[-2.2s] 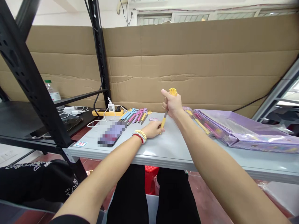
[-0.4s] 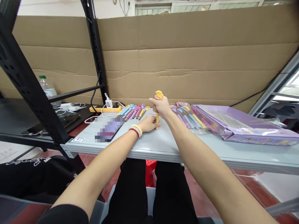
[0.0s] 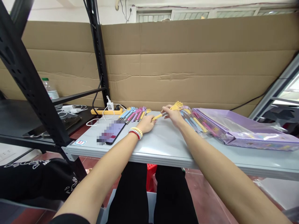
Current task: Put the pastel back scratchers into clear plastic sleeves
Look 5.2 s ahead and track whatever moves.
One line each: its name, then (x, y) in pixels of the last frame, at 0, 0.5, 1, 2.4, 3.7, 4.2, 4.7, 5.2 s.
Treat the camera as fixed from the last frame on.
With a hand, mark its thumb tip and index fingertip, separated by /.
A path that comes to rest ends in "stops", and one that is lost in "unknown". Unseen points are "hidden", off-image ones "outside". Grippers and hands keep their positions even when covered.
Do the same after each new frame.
yellow back scratcher: (167, 112) (165, 116) (161, 119) (155, 120) (165, 131) (165, 132) (162, 132) (162, 133)
left hand: (155, 121)/(156, 122) (157, 122)/(157, 122) (162, 124)/(159, 127) (144, 109)/(143, 109) (141, 119)/(139, 118) (141, 122)/(141, 120) stops
right hand: (161, 106)/(165, 110) (158, 118)/(159, 120) (159, 117)/(162, 121) (155, 123)/(158, 127) (158, 127)/(162, 131) (157, 127)/(161, 131) (154, 127)/(160, 133) (154, 128)/(161, 133)

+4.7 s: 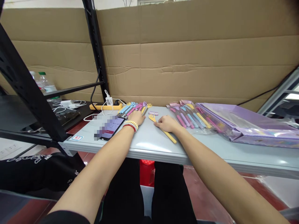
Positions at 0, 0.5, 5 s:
left hand: (145, 116)/(140, 117) (143, 116)/(140, 115) (135, 76)/(137, 78)

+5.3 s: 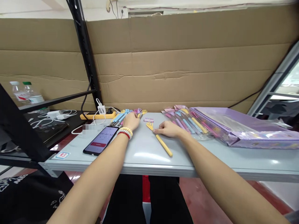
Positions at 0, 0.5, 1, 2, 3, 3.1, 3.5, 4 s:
yellow back scratcher: (158, 138) (161, 139) (161, 132) (159, 131) (161, 130) (158, 128) (151, 122) (152, 123)
left hand: (137, 119)/(138, 118) (138, 125)/(136, 123) (137, 124)/(134, 123) (129, 118)/(124, 119) (145, 114)/(145, 115) (145, 112)/(146, 115) (139, 110)/(139, 112) (142, 113)/(140, 116)
right hand: (152, 132)/(163, 134) (156, 136)/(163, 137) (159, 131)/(161, 132) (157, 132)/(158, 131) (154, 128)/(155, 128) (153, 128)/(152, 126) (154, 127)/(156, 130) (155, 127)/(156, 130)

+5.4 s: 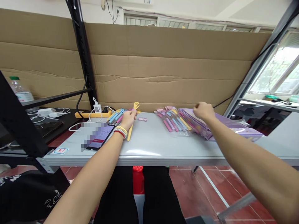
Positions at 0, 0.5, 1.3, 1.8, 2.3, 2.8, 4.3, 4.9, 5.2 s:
yellow back scratcher: (132, 121) (133, 122) (133, 122) (133, 123) (138, 126) (137, 122) (164, 112) (174, 110) (163, 112)
clear plastic sleeve: hidden hidden (219, 119) (162, 84) (138, 110) (129, 110) (147, 128) (152, 105) (145, 112)
left hand: (136, 109)/(138, 115) (137, 111)/(139, 116) (137, 110)/(139, 115) (138, 114)/(138, 118) (145, 112)/(146, 118) (142, 108)/(144, 113) (155, 127)/(150, 133) (124, 100)/(133, 101) (122, 105)/(122, 104)

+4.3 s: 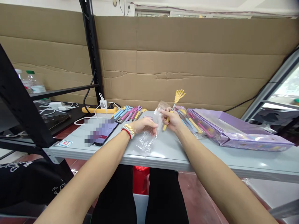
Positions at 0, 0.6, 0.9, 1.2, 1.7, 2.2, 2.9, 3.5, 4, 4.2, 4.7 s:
yellow back scratcher: (172, 111) (183, 110) (171, 111) (164, 114) (167, 113) (160, 117) (161, 117) (175, 109) (159, 119) stops
clear plastic sleeve: (152, 128) (159, 103) (151, 110) (152, 120) (151, 119) (148, 119) (147, 127) (152, 100) (141, 110) (140, 108) (147, 109)
left hand: (161, 126)/(155, 133) (130, 96)/(139, 97) (127, 102)/(127, 100) (155, 118)/(153, 114) (148, 113)/(147, 114) (150, 117)/(147, 110) (147, 124)/(155, 123) (137, 102)/(143, 108) (139, 104)/(135, 99) (141, 105)/(140, 105) (155, 122)/(152, 121)
right hand: (160, 110)/(167, 111) (173, 107)/(176, 107) (163, 111)/(167, 109) (158, 116)/(160, 111) (157, 115)/(159, 110) (151, 126)/(159, 120) (156, 121)/(161, 120) (162, 112)/(171, 111) (152, 130)/(159, 122) (151, 127)/(158, 121) (150, 121)/(159, 119)

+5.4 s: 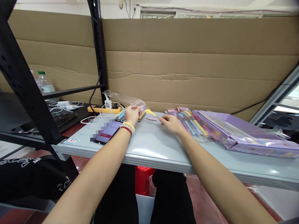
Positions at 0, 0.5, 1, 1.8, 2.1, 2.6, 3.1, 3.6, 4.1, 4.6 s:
yellow back scratcher: (160, 118) (160, 118) (163, 115) (159, 119) (159, 118) (147, 113) (142, 110) (147, 107) (145, 107) (144, 108)
clear plastic sleeve: (125, 100) (135, 107) (141, 105) (144, 111) (143, 107) (135, 105) (134, 106) (145, 104) (142, 104) (144, 107)
left hand: (140, 107)/(138, 108) (142, 106)/(140, 108) (141, 104)/(144, 105) (160, 124)/(157, 123) (158, 115)/(155, 113) (144, 103)/(142, 106) (145, 104)/(144, 108) (159, 114)/(156, 116) (158, 115)/(154, 116) (152, 112)/(150, 111)
right hand: (159, 119)/(162, 124) (159, 119)/(161, 121) (161, 117)/(162, 119) (156, 122)/(159, 111) (157, 124)/(157, 111) (156, 121)/(158, 116) (158, 122)/(157, 118) (153, 128)/(154, 123) (154, 125)/(157, 127) (153, 125)/(155, 120)

